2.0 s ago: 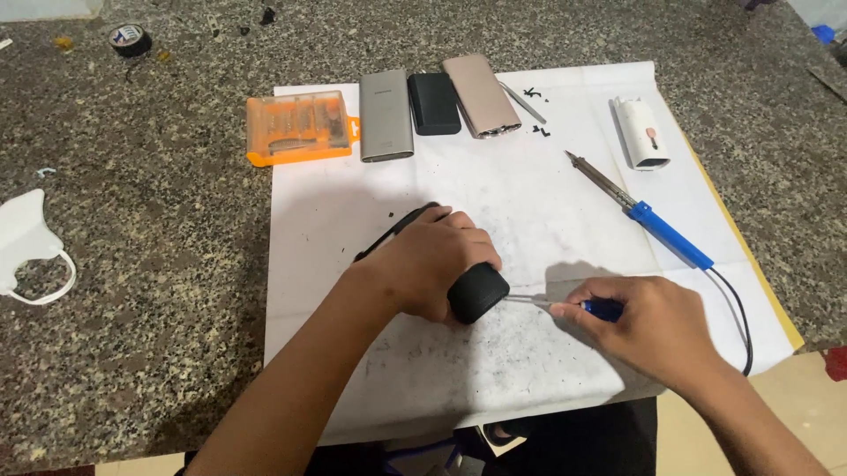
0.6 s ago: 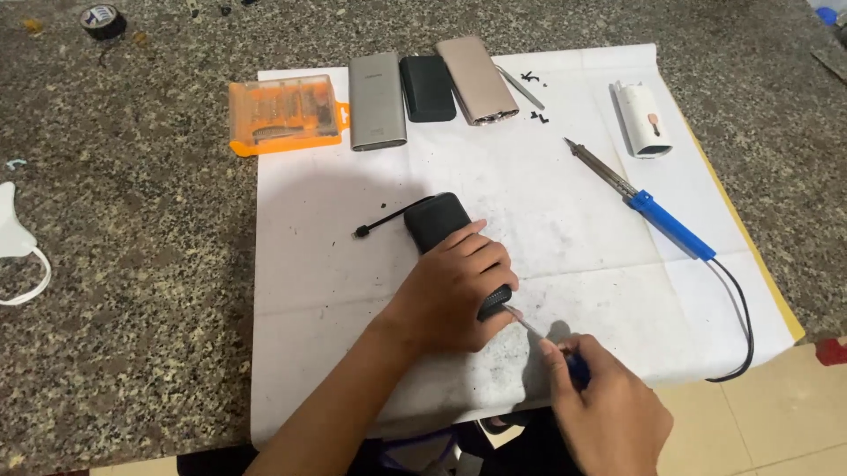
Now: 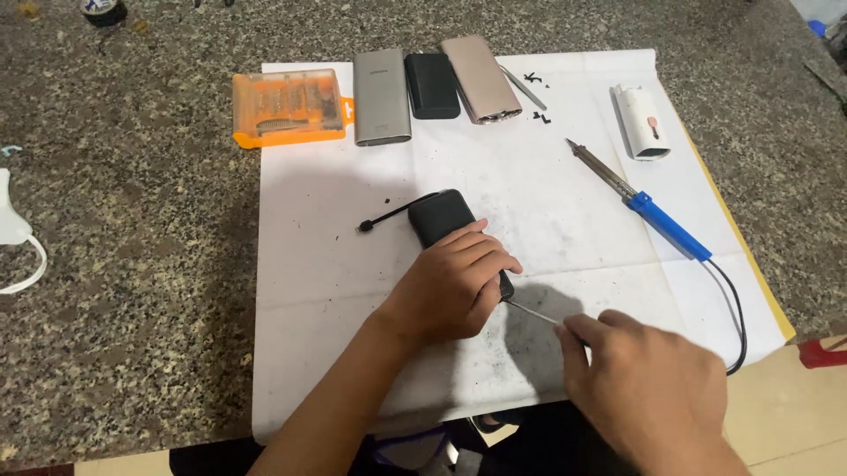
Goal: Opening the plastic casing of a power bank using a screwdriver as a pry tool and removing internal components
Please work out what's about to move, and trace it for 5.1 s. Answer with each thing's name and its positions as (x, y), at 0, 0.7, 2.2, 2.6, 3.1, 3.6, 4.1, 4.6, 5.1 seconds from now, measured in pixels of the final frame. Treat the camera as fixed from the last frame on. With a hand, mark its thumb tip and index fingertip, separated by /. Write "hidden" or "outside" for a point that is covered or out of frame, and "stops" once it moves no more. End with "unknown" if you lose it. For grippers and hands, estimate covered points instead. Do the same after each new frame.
black power bank body with attached cable: (462, 250) (459, 249) (458, 266) (453, 266) (452, 265) (458, 259) (456, 261) (448, 261) (436, 260)
black plastic power bank cover: (462, 247) (459, 248) (458, 265) (453, 264) (452, 262) (458, 257) (456, 258) (449, 258) (436, 257)
blue-handled screwdriver: (572, 329) (563, 291) (567, 308) (565, 307) (552, 338) (560, 336) (558, 337) (582, 341) (554, 300)
left hand: (486, 275)/(513, 271) (501, 297)/(498, 267) (474, 344)/(472, 266) (476, 340)/(479, 265) (489, 334)/(495, 262) (505, 324)/(497, 255) (504, 323)/(495, 255) (484, 326)/(492, 271) (508, 315)/(400, 238)
right hand: (566, 325)/(585, 347) (571, 291)/(586, 294) (580, 306)/(596, 325) (564, 303)/(581, 320) (549, 337)/(553, 343) (552, 336)/(557, 343) (551, 335)/(559, 345) (578, 344)/(579, 345) (548, 304)/(551, 304)

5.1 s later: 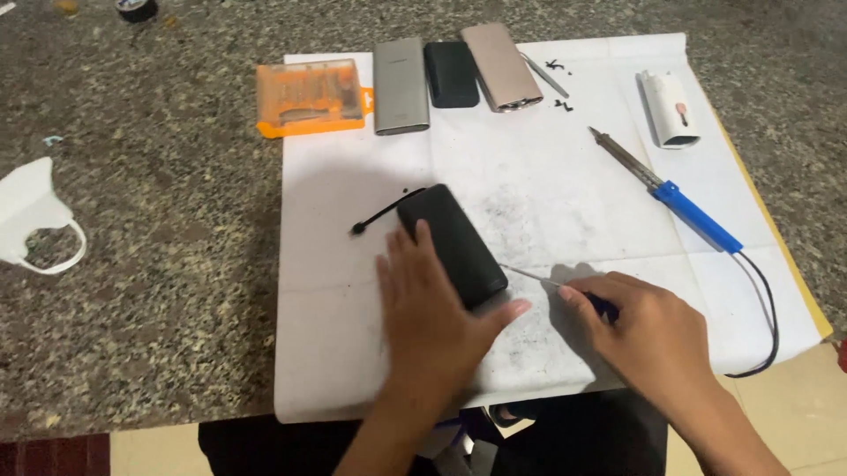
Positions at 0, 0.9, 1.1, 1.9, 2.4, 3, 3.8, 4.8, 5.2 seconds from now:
black power bank body with attached cable: (453, 247) (516, 236) (516, 237) (516, 239) (514, 238) (472, 238) stops
black plastic power bank cover: (453, 245) (516, 234) (517, 235) (517, 236) (515, 236) (473, 235) stops
blue-handled screwdriver: (572, 290) (583, 308) (584, 307) (588, 280) (582, 277) (599, 278) (590, 273) (577, 265) (580, 280)
left hand: (524, 303)/(417, 225) (517, 302)/(487, 221) (518, 302)/(486, 222) (513, 303)/(485, 225) (504, 299)/(486, 226) (497, 266)/(461, 206) (499, 269)/(460, 206) (498, 265)/(464, 205) (493, 264)/(457, 204)
right hand: (566, 293)/(569, 294) (578, 309)/(572, 302) (580, 307)/(574, 301) (602, 280)/(612, 312) (596, 292)/(597, 296) (595, 278)/(590, 271) (585, 271)/(585, 268) (566, 268)/(567, 286) (573, 275)/(581, 300)

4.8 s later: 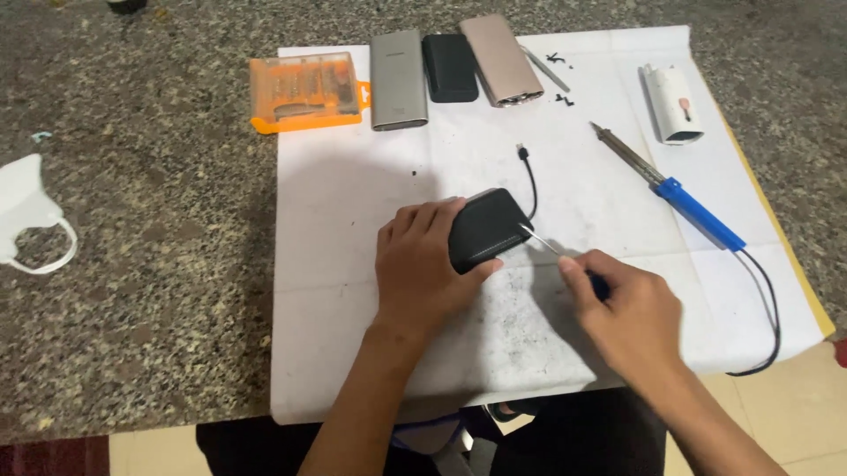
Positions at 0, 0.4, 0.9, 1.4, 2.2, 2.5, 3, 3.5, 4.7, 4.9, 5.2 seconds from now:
black power bank body with attached cable: (471, 234) (470, 236) (470, 237) (470, 237) (469, 252) (472, 252) stops
black plastic power bank cover: (472, 230) (471, 233) (452, 210) (353, 205) stops
silver pouch battery: hidden hidden (468, 238) (468, 238) (470, 259) (472, 257) (472, 257) (472, 257) (471, 261) stops
left hand: (495, 265)/(460, 204) (491, 265)/(453, 203) (469, 236)/(428, 191) (472, 247)/(451, 203) (517, 311)/(458, 229) (525, 306)/(467, 226) (525, 303)/(468, 226) (527, 310)/(467, 229) (510, 321)/(482, 234) (512, 328)/(483, 230) (518, 329)/(489, 238)
right hand: (565, 268)/(566, 285) (572, 274)/(579, 300) (572, 276)/(579, 295) (573, 275)/(580, 299) (585, 271)/(581, 280) stops

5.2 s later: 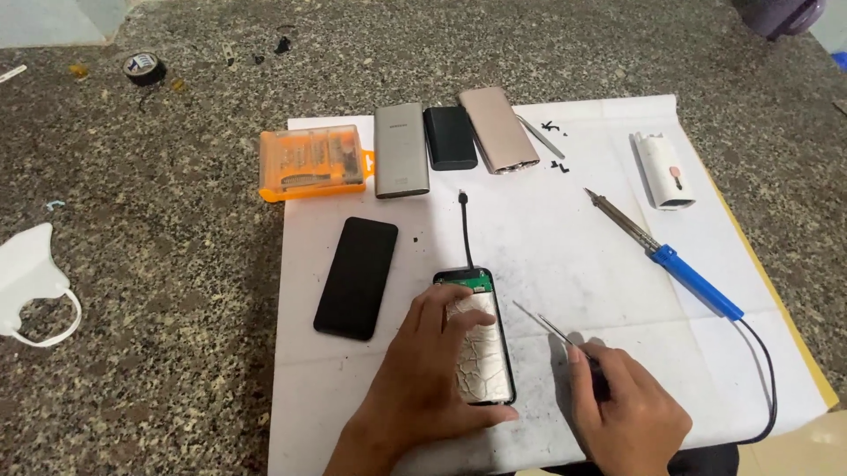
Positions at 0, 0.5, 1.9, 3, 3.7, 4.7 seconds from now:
black plastic power bank cover: (356, 278) (356, 278) (356, 278) (356, 278) (346, 263) (303, 269)
silver pouch battery: (474, 346) (472, 353) (401, 374) stops
left hand: (518, 418)/(488, 319) (498, 377)/(488, 325) (411, 430)/(426, 392) (432, 331)/(408, 317) (408, 282)/(387, 312) (329, 277)/(292, 255)

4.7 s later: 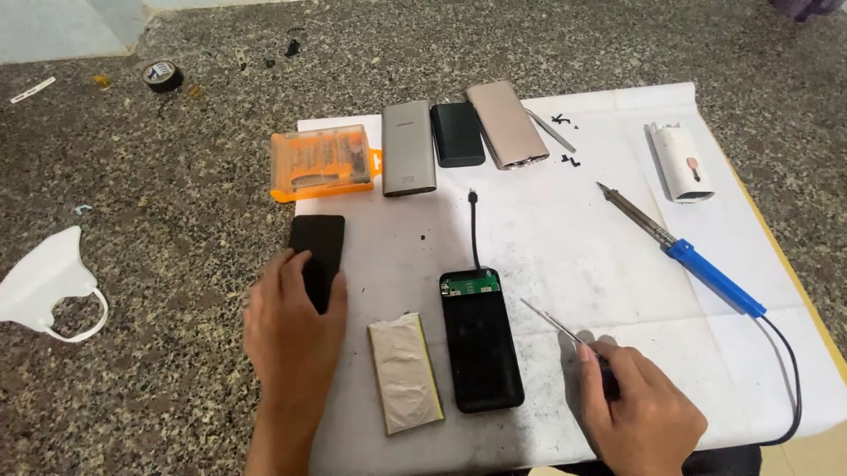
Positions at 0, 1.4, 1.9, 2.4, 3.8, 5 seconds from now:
black power bank body with attached cable: (482, 338) (482, 338) (482, 338) (482, 338) (512, 312) (504, 301)
black plastic power bank cover: (312, 268) (320, 249) (314, 253) stops
silver pouch battery: (405, 373) (405, 373) (405, 373) (396, 281) (364, 243) (364, 243)
blue-handled screwdriver: (588, 349) (587, 349) (584, 349) (590, 351) (605, 356) (597, 240)
left hand: (337, 276)/(302, 254) (352, 254)/(306, 226) (459, 405)/(388, 332) (432, 319)/(415, 284) (489, 282)/(484, 253) (478, 277)/(470, 244)
right hand: (594, 340)/(594, 351) (592, 339)/(594, 352) (591, 339)/(594, 351) (592, 341)/(594, 355) (604, 339)/(619, 326) (621, 270)/(651, 230)

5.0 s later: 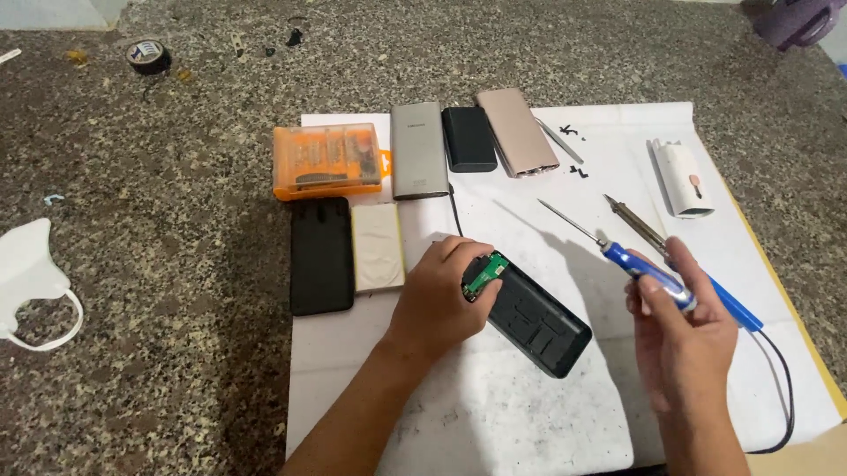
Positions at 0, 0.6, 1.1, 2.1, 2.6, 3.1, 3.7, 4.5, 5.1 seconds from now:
blue-handled screwdriver: (615, 251) (589, 292) (571, 299) stops
right hand: (643, 283)/(668, 244) (627, 292)/(653, 282) (578, 308)/(612, 327) stops

